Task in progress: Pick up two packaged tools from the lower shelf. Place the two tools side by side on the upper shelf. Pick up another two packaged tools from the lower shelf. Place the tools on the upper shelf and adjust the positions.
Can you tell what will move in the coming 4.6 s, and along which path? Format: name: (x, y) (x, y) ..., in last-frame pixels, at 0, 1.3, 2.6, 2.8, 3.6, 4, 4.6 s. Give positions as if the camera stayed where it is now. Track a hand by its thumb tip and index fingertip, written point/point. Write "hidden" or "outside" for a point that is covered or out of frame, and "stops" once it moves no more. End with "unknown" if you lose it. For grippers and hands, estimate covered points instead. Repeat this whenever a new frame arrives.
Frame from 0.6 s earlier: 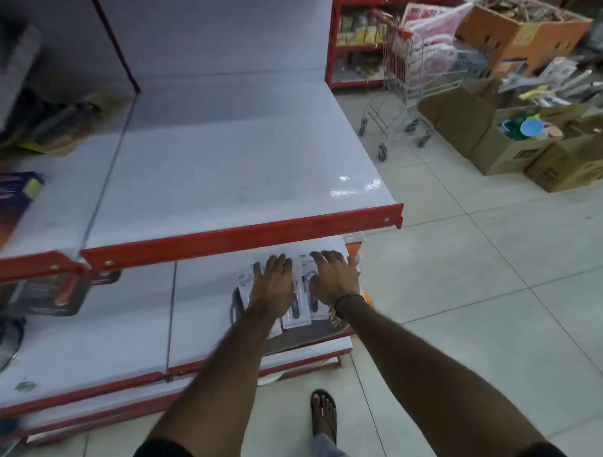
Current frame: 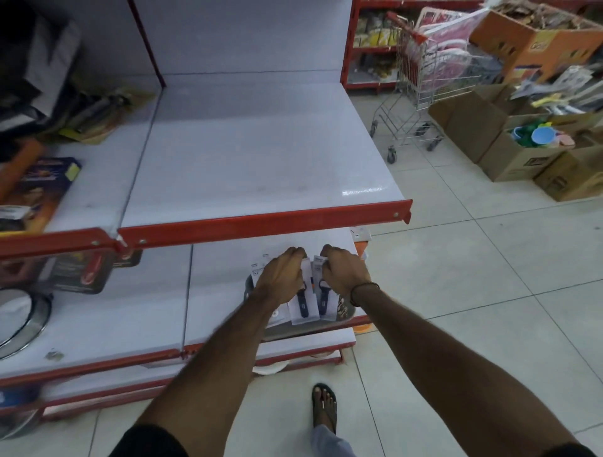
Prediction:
packaged dark-handled bottle opener: (301, 294) (198, 187) stops
packaged dark-handled bottle opener: (324, 292) (248, 185) (244, 189) stops
packaged white-handled bottle opener: (270, 302) (270, 302) (270, 302) (270, 302) (267, 299) (268, 232) (288, 171)
packaged white-handled bottle opener: hidden (284, 285) (284, 285) (284, 285) (295, 290) (317, 226) (341, 157)
left hand: (297, 269)/(302, 257) (192, 148)/(203, 151) (264, 288)/(252, 260) (263, 276)/(252, 256) (265, 277)/(267, 270) (253, 164)/(259, 163) (273, 126)/(280, 133)
right hand: (325, 261)/(324, 256) (237, 133)/(240, 144) (287, 276)/(290, 251) (280, 264)/(276, 239) (299, 265)/(291, 253) (322, 153)/(318, 158) (344, 111)/(340, 123)

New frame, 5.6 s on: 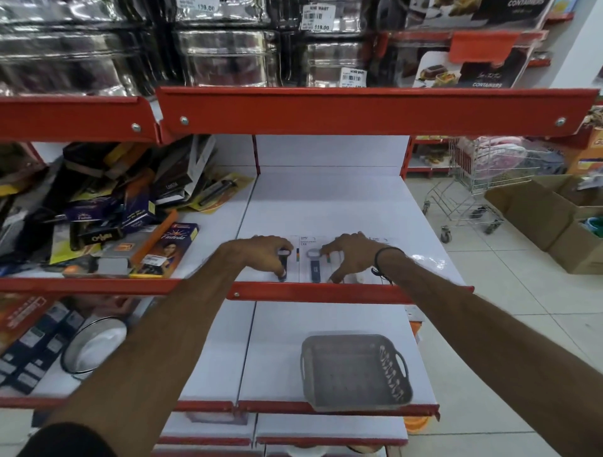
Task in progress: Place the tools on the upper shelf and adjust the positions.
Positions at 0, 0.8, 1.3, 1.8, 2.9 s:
packaged white-handled bottle opener: (383, 261) (383, 261) (383, 261) (404, 262) (390, 266)
left hand: (284, 276)/(290, 247) (315, 277)/(315, 254) (316, 277)/(315, 255) (353, 274)/(347, 256) (349, 273)/(347, 251)
right hand: (328, 282)/(320, 253) (366, 282)/(354, 249) (360, 281)/(348, 245) (407, 282)/(394, 245) (383, 276)/(377, 241)

